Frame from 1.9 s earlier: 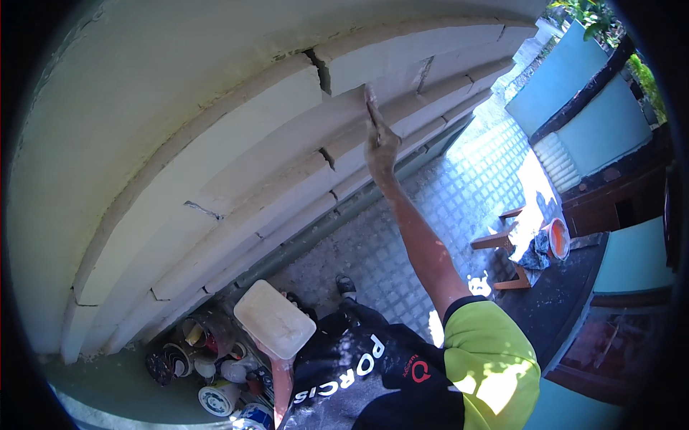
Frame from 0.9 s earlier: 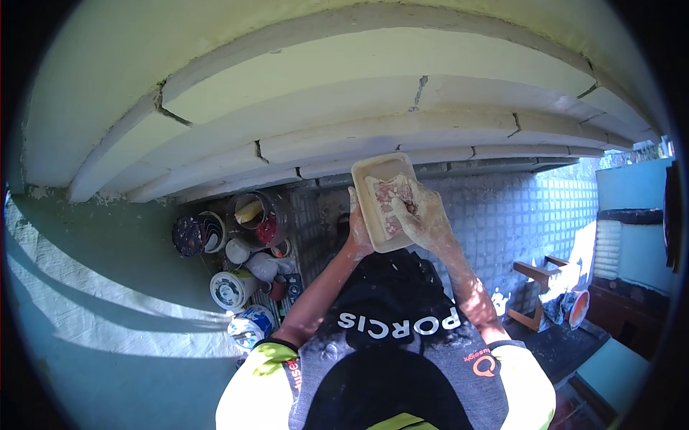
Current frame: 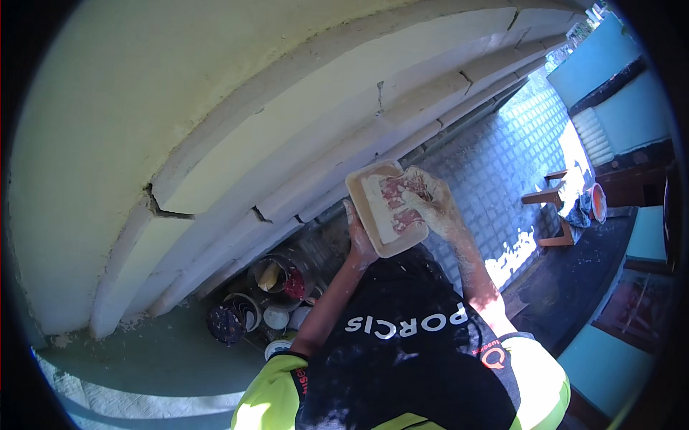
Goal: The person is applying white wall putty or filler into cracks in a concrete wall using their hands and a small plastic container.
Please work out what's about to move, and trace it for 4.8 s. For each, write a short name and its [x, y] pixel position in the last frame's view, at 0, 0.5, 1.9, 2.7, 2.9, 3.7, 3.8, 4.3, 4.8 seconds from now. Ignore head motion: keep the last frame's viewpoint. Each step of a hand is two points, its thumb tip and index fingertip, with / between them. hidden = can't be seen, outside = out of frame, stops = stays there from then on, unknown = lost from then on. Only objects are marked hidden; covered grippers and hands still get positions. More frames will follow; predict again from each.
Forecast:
rectangular plastic putty container: [386, 209] [384, 212] [347, 227] [352, 228] [354, 229] [350, 230] stops
red putty scraper: [396, 202] [406, 197] [408, 87] [406, 87] [392, 105] [393, 120] [416, 98] [426, 94] [471, 67]
left hand: [343, 202]/[383, 186] [339, 202]/[381, 185] [307, 224]/[335, 201] unknown
right hand: [403, 196]/[399, 188] [420, 187]/[416, 180] [418, 118]/[409, 100] [401, 112]/[407, 92] [405, 130]/[413, 105] [403, 124]/[404, 106] [422, 120]/[421, 104] [433, 116]/[434, 101] [479, 69]/[475, 67]

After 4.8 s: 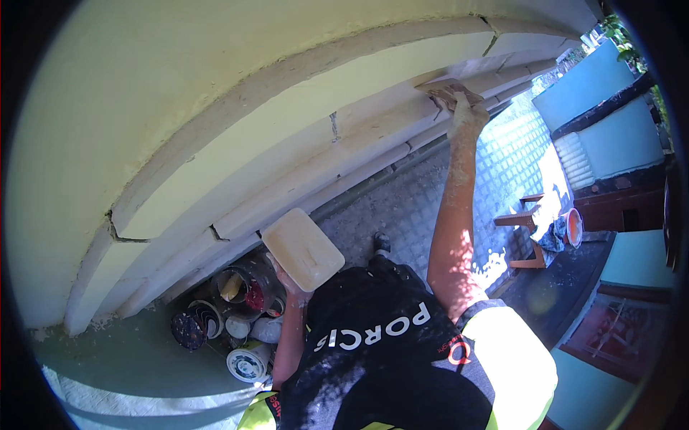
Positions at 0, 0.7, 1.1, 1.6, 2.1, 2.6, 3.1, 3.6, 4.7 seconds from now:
rectangular plastic putty container: [303, 249] [317, 250] [325, 251] [338, 248] [338, 246] [316, 255] [308, 250] [299, 250] [291, 253]
red putty scraper: [444, 92] [443, 99] [472, 92] [472, 89] [417, 113] [433, 102] [414, 134] [379, 126] [377, 128]
right hand: [452, 94]/[449, 92] [455, 93]/[451, 94] [476, 87]/[468, 87] [484, 86]/[477, 86] [422, 111]/[415, 107] [445, 100]/[433, 98] [418, 125]/[409, 119] [391, 121]/[385, 120] [374, 158]/[370, 134]

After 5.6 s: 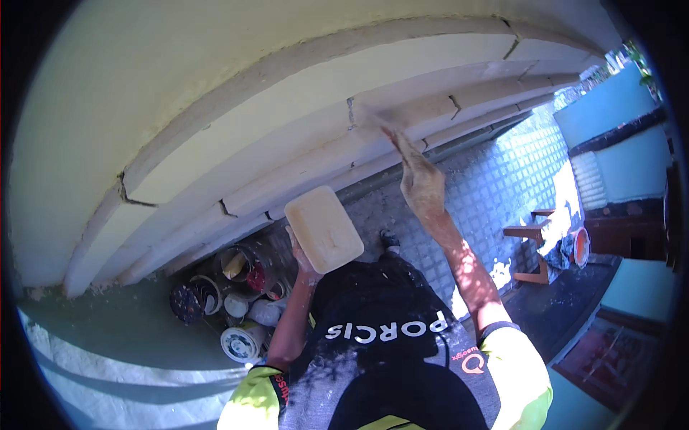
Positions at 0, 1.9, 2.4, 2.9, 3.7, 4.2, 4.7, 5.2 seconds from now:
rectangular plastic putty container: [324, 229] [413, 258] [439, 247] [455, 250] [441, 256] hidden hidden hidden
red putty scraper: [382, 127] [492, 189] [516, 110] [522, 60] [519, 94] [532, 71] [519, 70] [509, 67]
left hand: [285, 227]/[318, 205] [381, 268]/[400, 239] [421, 274]/[422, 230] [444, 275]/[438, 234] [426, 282]/[423, 241] unknown
right hand: [404, 164]/[401, 137] [506, 199]/[502, 182] [522, 120]/[523, 111] [517, 77]/[524, 63] [519, 93]/[517, 87] [521, 82]/[527, 69] [510, 82]/[518, 70] [500, 86]/[514, 70]

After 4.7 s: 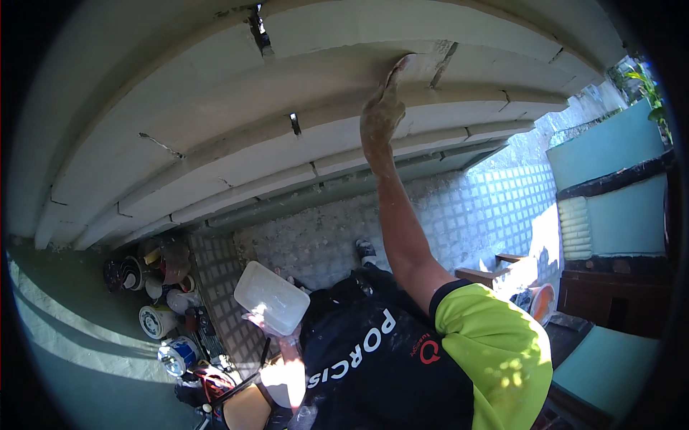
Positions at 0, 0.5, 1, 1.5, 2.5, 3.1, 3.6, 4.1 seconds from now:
red putty scraper: [399, 68] [380, 66] [389, 59] [441, 66] [444, 63] [369, 69] [407, 58] [430, 72]
right hand: [384, 88]/[398, 68] [367, 94]/[386, 69] [386, 87]/[400, 65] [432, 90]/[446, 76] [411, 94]/[426, 71] [350, 108]/[367, 74] [386, 87]/[399, 59] [407, 105]/[423, 80]

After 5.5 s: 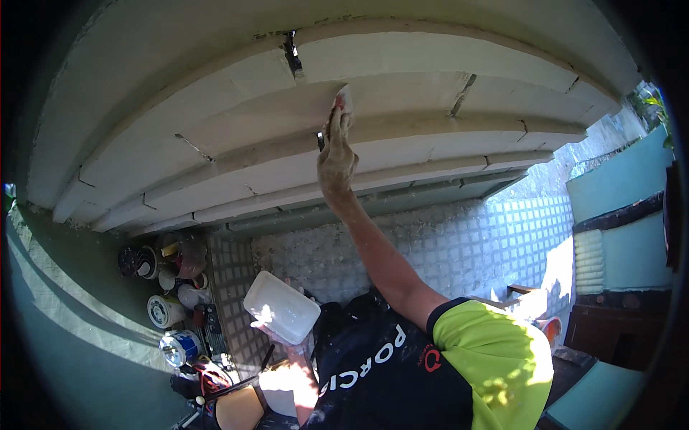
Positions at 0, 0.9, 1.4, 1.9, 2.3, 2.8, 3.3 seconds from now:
rectangular plastic putty container: [282, 307] [258, 299] [223, 306] [214, 310] stops
red putty scraper: [342, 101] [278, 137] [253, 118] [318, 107] [260, 117] [287, 138] [262, 114]
left hand: [253, 325]/[269, 285] [227, 310]/[249, 279] [194, 312]/[217, 285] [188, 316]/[209, 291] [186, 322]/[207, 295] stops
right hand: [336, 143]/[341, 111] [308, 159]/[294, 132] [263, 147]/[252, 117] [311, 136]/[313, 109] [274, 133]/[251, 120] [297, 150]/[280, 133] [267, 140]/[262, 103]

